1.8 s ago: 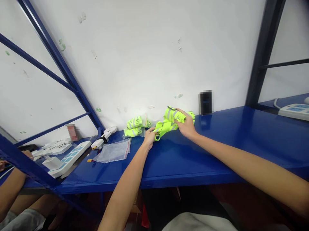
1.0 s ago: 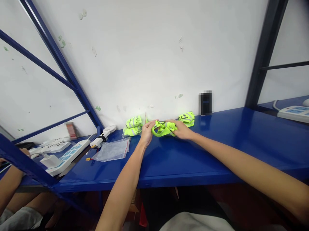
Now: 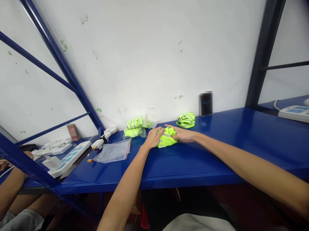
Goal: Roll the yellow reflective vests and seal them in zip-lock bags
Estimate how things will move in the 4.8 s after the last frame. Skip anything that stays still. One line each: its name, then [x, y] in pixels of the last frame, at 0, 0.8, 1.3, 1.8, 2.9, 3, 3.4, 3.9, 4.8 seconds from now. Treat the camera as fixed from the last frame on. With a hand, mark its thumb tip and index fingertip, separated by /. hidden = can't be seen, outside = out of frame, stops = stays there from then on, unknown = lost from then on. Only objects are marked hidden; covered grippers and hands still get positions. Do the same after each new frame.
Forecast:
yellow reflective vest: [167, 137] [166, 135] [165, 135] [164, 136] [165, 127] [168, 123] [173, 123] [169, 127] [167, 130]
clear zip-lock bag: [113, 151] [113, 151] [113, 151] [113, 151] [142, 128] [145, 124] [151, 124] [154, 128] [151, 131]
left hand: [164, 130]/[167, 131] [162, 126]/[163, 131] [159, 124]/[163, 130] [155, 124]/[158, 123] [162, 142]/[157, 122] [167, 136]/[161, 117] [173, 135]/[166, 118] [169, 136]/[160, 117] [162, 132]/[155, 124]

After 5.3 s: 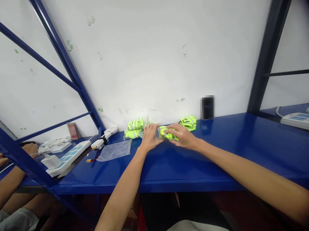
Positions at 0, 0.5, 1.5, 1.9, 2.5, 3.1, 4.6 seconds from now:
yellow reflective vest: [168, 133] [167, 137] [165, 135] [165, 135] [164, 136] [165, 136] [158, 137]
left hand: [165, 138]/[160, 128] [166, 141]/[167, 133] [169, 142]/[166, 129] [169, 140]/[167, 129] [169, 141]/[166, 131] [172, 142]/[169, 129] [170, 142]/[167, 128]
right hand: [169, 139]/[164, 134] [170, 142]/[162, 138] [169, 138]/[165, 133] [170, 137]/[166, 134] [169, 136]/[166, 134] [166, 135]/[165, 134] [167, 133]/[169, 137]

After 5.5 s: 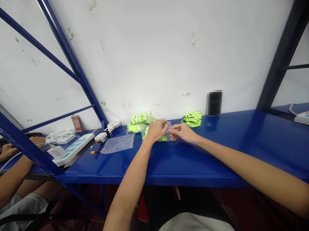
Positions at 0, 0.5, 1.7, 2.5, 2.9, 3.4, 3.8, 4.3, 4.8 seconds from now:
yellow reflective vest: [158, 134] [158, 134] [158, 134] [158, 135] [158, 135] [158, 134] [156, 133] [159, 133] [171, 116]
clear zip-lock bag: [160, 132] [160, 132] [160, 133] [160, 133] [159, 133] [158, 132] [156, 130] [158, 131] [170, 114]
left hand: [168, 124]/[168, 125] [167, 123]/[168, 124] [166, 121]/[167, 124] [166, 122]/[167, 125] [168, 125]/[167, 127] [164, 120]/[163, 124] [159, 118]/[159, 122] [160, 116]/[162, 120] [147, 124]/[148, 125]
right hand: [168, 131]/[170, 134] [171, 133]/[168, 123] [167, 131]/[167, 132] [167, 129]/[168, 130] [168, 127]/[167, 130] [167, 130]/[169, 133] [169, 132]/[170, 135] [169, 128]/[169, 130] [176, 112]/[177, 109]

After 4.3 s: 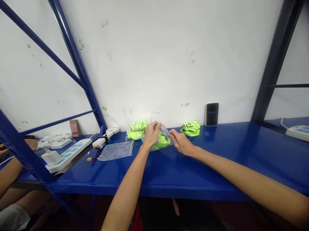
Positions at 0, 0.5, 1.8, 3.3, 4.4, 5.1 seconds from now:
yellow reflective vest: [160, 141] [171, 125] stops
yellow reflective vest: [191, 128] [191, 128] [191, 142] [171, 172] [182, 176] [185, 177]
clear zip-lock bag: [160, 139] [171, 123] stops
clear zip-lock bag: [116, 151] [116, 151] [142, 148] [136, 152] stops
left hand: [161, 124]/[162, 128] [147, 131]/[149, 132] [163, 145]/[162, 146] [159, 129]/[167, 135] unknown
right hand: [169, 136]/[169, 139] [176, 120]/[177, 118] [197, 146]/[188, 137] [177, 136]/[172, 131] [178, 135]/[173, 129] [177, 139]/[175, 134]

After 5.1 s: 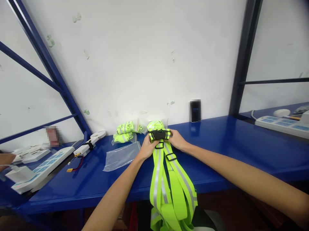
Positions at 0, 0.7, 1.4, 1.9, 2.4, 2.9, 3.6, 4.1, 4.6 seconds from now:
yellow reflective vest: [170, 178] [166, 178] [166, 178] [167, 178] [168, 177] [171, 176] [168, 176] [174, 175] [156, 162]
left hand: [160, 139]/[158, 133] [157, 138]/[155, 132] [149, 131]/[159, 134] [154, 134]/[152, 130] [155, 139]/[154, 133] [159, 139]/[154, 129] [157, 136]/[152, 129] [156, 135]/[153, 129] [160, 138]/[157, 132]
right hand: [163, 139]/[161, 135] [161, 137]/[159, 126] [163, 137]/[162, 131] [163, 137]/[160, 125] [165, 138]/[162, 127] [163, 141]/[162, 127] [163, 137]/[160, 127] [165, 132]/[163, 128] [166, 136]/[167, 127]

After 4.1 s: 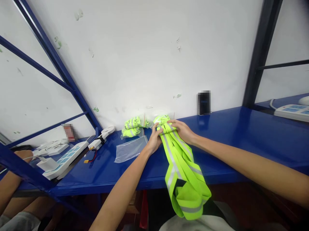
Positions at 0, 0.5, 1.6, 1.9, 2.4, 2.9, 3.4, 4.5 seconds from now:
yellow reflective vest: [181, 166] [163, 154] [165, 146] [164, 141] [165, 140] [161, 140] [165, 138] [168, 134]
left hand: [163, 128]/[159, 122] [166, 131]/[163, 126] [162, 128]/[158, 123] [163, 129]/[161, 124] [164, 128]/[160, 120] [168, 135]/[167, 132] [164, 131]/[163, 125] [170, 143]/[159, 122]
right hand: [171, 125]/[169, 121] [172, 129]/[173, 120] [175, 129]/[167, 121] [171, 125]/[167, 115] [168, 129]/[167, 121] [168, 133]/[163, 128] [176, 131]/[167, 129] [172, 135]/[164, 127]

